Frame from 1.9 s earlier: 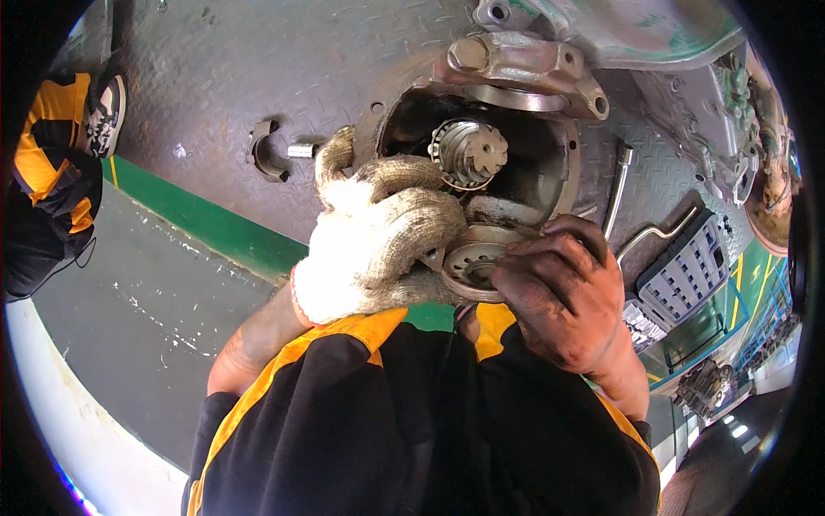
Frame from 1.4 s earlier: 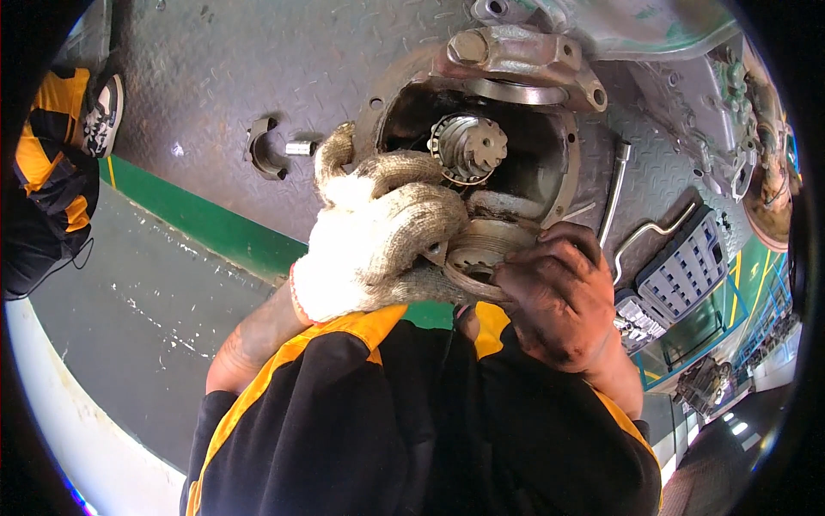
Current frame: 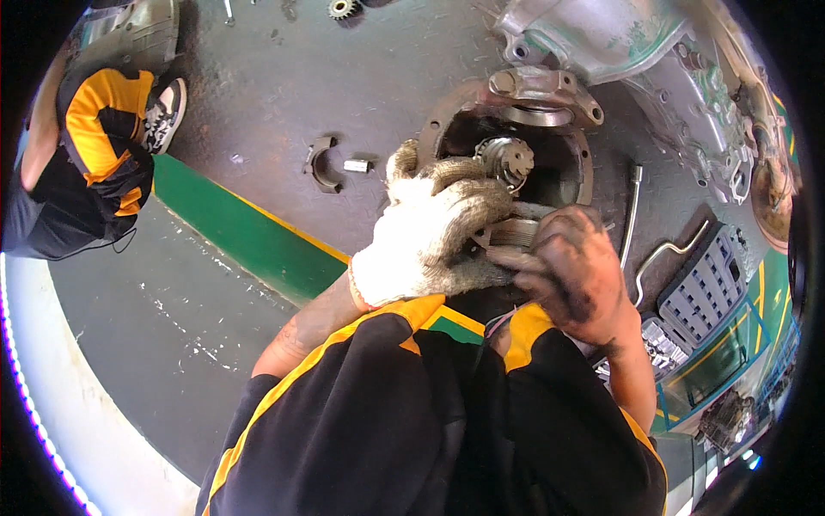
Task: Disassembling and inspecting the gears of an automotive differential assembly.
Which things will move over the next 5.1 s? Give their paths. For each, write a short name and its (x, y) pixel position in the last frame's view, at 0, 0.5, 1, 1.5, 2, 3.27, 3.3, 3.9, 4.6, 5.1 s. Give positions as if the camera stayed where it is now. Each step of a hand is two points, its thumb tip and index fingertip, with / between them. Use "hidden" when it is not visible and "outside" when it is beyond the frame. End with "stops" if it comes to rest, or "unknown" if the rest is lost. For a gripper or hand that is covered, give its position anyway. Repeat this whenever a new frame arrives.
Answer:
perforated bearing adjuster ring: hidden (627, 248) (609, 251) (609, 243) stops
arched metal bearing cap: (318, 164) (326, 155) (312, 144) (515, 227) (482, 224) (504, 235) (502, 235) (512, 234) (523, 231) (529, 237)
left hand: (492, 273)/(504, 211) (329, 164)/(313, 156) (307, 171)/(294, 141) (513, 255)/(554, 208) (441, 249)/(479, 189) (321, 149)/(317, 134) (314, 152)/(309, 138) (498, 219)/(511, 155) (452, 237)/(508, 202) (425, 255)/(475, 216)
right hand: (514, 286)/(532, 257) (634, 248)/(639, 228) (609, 235)/(610, 234) (571, 271)/(584, 244) (542, 255)/(551, 214) (561, 259)/(551, 220) (559, 260)/(549, 221) (571, 257)/(557, 215) (576, 250)/(564, 211) (573, 254)/(560, 207)

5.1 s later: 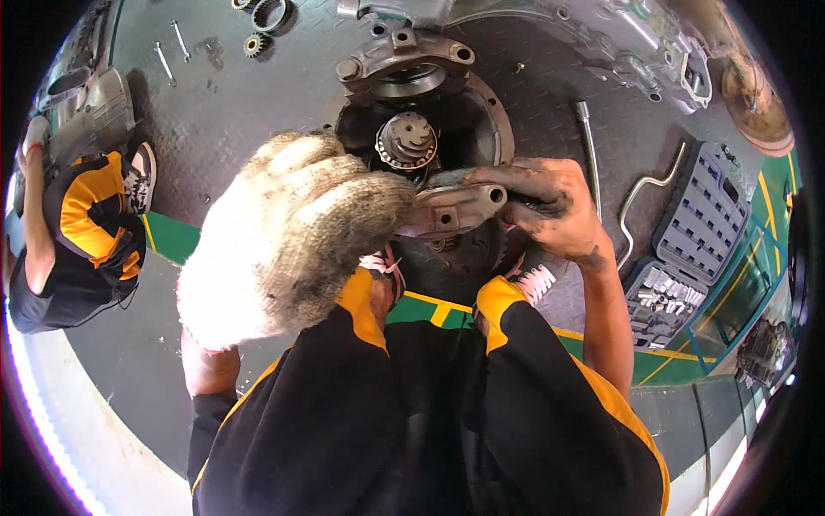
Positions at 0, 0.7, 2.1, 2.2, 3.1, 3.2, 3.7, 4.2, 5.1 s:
arched metal bearing cap: (447, 210) (430, 216) (432, 204) (428, 195) (442, 166) (448, 182) (441, 175) (439, 179) (433, 212)
hex head bolt: hidden hidden (504, 196) (510, 187) (504, 193) (506, 204) (498, 196) (489, 188) (503, 188)
left hand: (333, 255)/(363, 207) (371, 277)/(381, 214) (407, 219)/(392, 181) (404, 208)/(397, 173) (382, 185)/(382, 132) (390, 188)/(398, 141) (397, 201)/(376, 149) (415, 210)/(378, 142) (391, 243)/(411, 144)
right hand: (505, 214)/(470, 170) (477, 225)/(457, 181) (514, 197)/(520, 167) (536, 195)/(539, 161) (541, 213)/(520, 177) (544, 227)/(522, 185) (491, 207)/(528, 179) (453, 172)/(508, 160) (538, 183)/(584, 189)

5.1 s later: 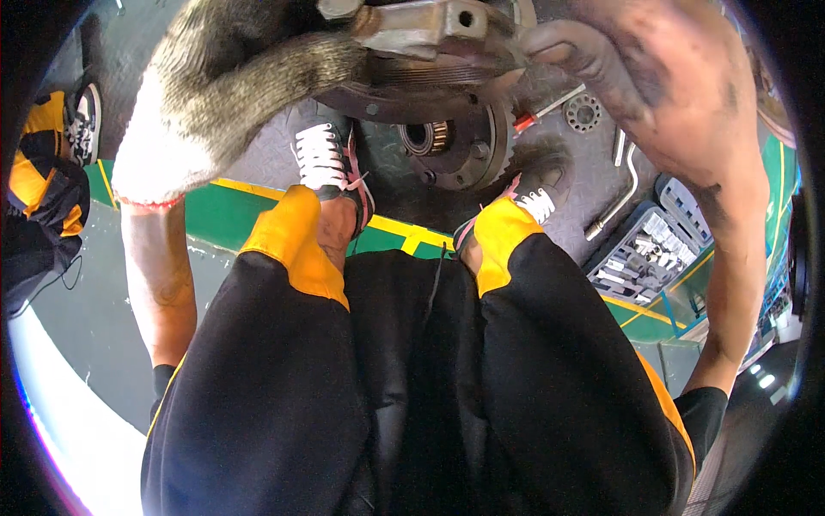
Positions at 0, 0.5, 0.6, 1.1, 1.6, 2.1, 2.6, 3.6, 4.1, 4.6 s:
arched metal bearing cap: (438, 31) hidden hidden hidden hidden hidden hidden (396, 96) (504, 33) (504, 33)
hex head bolt: (346, 12) (336, 23) (335, 25) (327, 35) hidden hidden hidden hidden hidden hidden
left hand: (360, 80)/outside (337, 56)/outside (296, 68)/outside (321, 80)/outside (321, 86)/(329, 22) (354, 98)/(350, 42) (357, 107)/(328, 6) (370, 99)/(407, 44) (366, 89)/outside (363, 113)/(416, 29)
right hand: (580, 43)/(641, 61) (386, 51)/(435, 22) (391, 60)/(431, 32) (395, 33)/(384, 1) (315, 54)/(389, 31) (387, 91)/(371, 39) (387, 109)/(403, 48) (543, 114)/(536, 68) (539, 97)/(527, 53) (543, 148)/(534, 85)

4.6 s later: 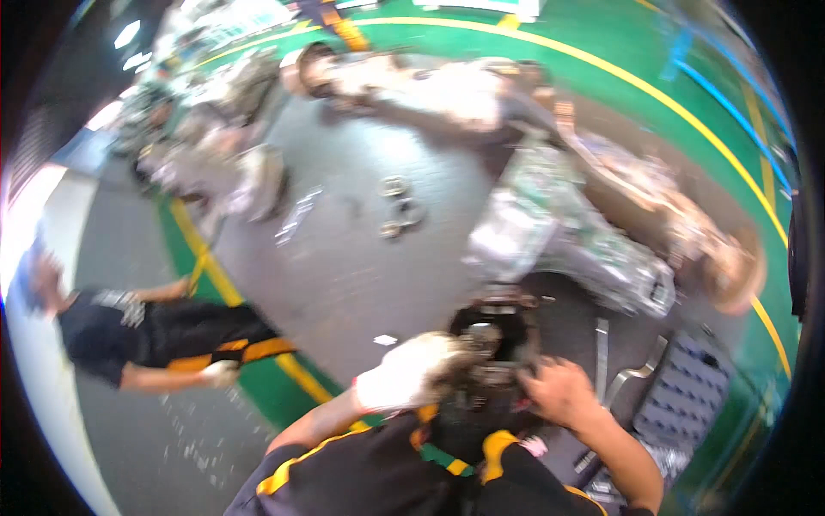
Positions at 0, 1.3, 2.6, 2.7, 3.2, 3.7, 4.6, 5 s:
perforated bearing adjuster ring: hidden (564, 372) (564, 372) (564, 372) (569, 381) (502, 362) (504, 371) (503, 360)
arched metal bearing cap: (494, 374) (483, 364) (513, 348) (505, 341) (505, 341) (505, 341) (520, 355) (518, 347)
differential carrier housing with pinion: (490, 341) (490, 341) (507, 348) (499, 336) stops
hex head bolt: hidden (467, 349) (516, 333) stops
left hand: (444, 383)/(470, 355) (477, 356)/(482, 343) (512, 341)/(524, 313) (487, 351)/(502, 318) (458, 356)/(456, 317) (473, 374)/(470, 337) (495, 389)/(497, 350) (495, 382)/(501, 345)
right hand: (524, 403)/(520, 373) (513, 382)/(513, 362) (526, 380)/(532, 378) (533, 394)/(543, 387) (556, 393)/(579, 363) (501, 382)/(502, 350) (521, 365)/(518, 355) (522, 363)/(520, 348)

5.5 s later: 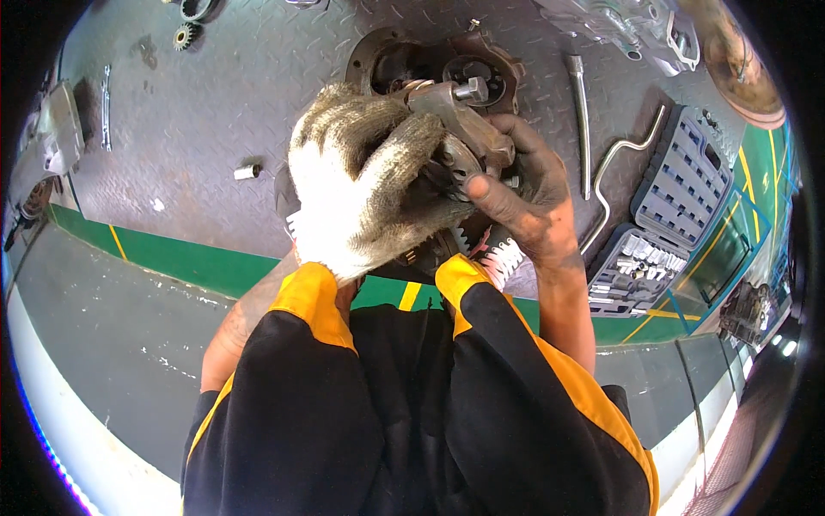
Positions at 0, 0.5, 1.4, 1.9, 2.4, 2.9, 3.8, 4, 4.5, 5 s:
perforated bearing adjuster ring: (454, 165) (440, 160) (436, 153) (439, 157) (449, 149) (437, 150) (439, 157) (431, 163) (437, 150) (442, 140)
arched metal bearing cap: (472, 125) (471, 121) (474, 114) (478, 122) (493, 112) (478, 117) (483, 122) (474, 123) (474, 116) (469, 105)
left hand: (434, 195)/(434, 123) (435, 187)/(406, 95) (446, 170)/(405, 72) (443, 175)/(396, 74) (440, 166)/(391, 63) (433, 165)/(392, 54) (391, 163)/(427, 60) (425, 195)/(418, 108) (419, 191)/(438, 153) (426, 193)/(427, 154)
right hand: (474, 173)/(472, 128) (460, 180)/(463, 129) (451, 181)/(466, 97) (447, 196)/(463, 121) (466, 183)/(482, 111) (443, 185)/(465, 88) (454, 180)/(467, 113) (431, 179)/(440, 125) (448, 150)/(464, 118) (454, 142)/(473, 108)

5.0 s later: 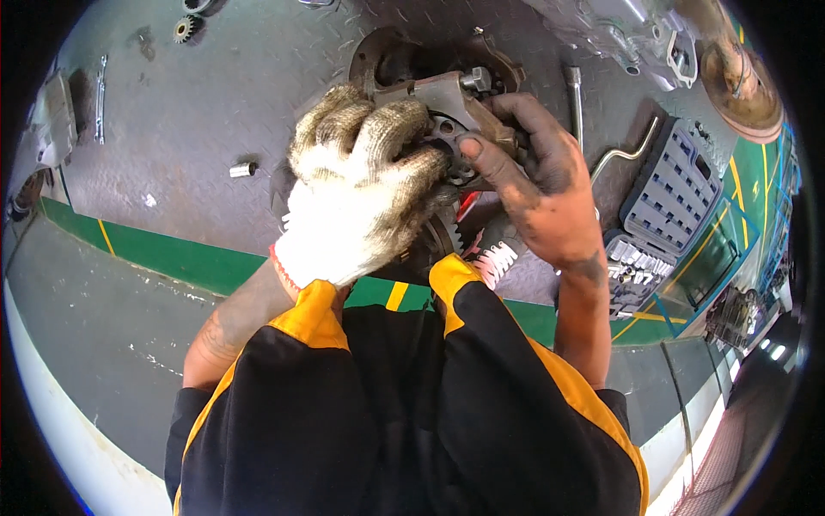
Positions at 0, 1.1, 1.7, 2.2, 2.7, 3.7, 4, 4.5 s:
perforated bearing adjuster ring: (447, 147) (454, 117) (445, 117) (455, 96) (392, 127) (432, 97) (430, 92) (430, 81)
arched metal bearing cap: (469, 111) (479, 75) (474, 75) (477, 54) (457, 50) (437, 30) (439, 32) (446, 35)
differential carrier housing with pinion: (425, 90) (419, 82) (420, 93) (420, 78) (419, 86) (398, 58) stops
left hand: (427, 197)/(430, 159) (450, 172)/(450, 131) (422, 145)/(364, 43) (429, 142)/(442, 94) (391, 188)/(380, 143) (417, 152)/(420, 108) (419, 159)/(424, 112) (417, 137)/(420, 90)
right hand: (460, 151)/(477, 117) (484, 98)/(496, 87) (465, 124)/(476, 94) (480, 103)/(477, 54) (471, 86)/(476, 64) (477, 86)/(495, 45) (475, 101)/(492, 44) (478, 109)/(495, 46)

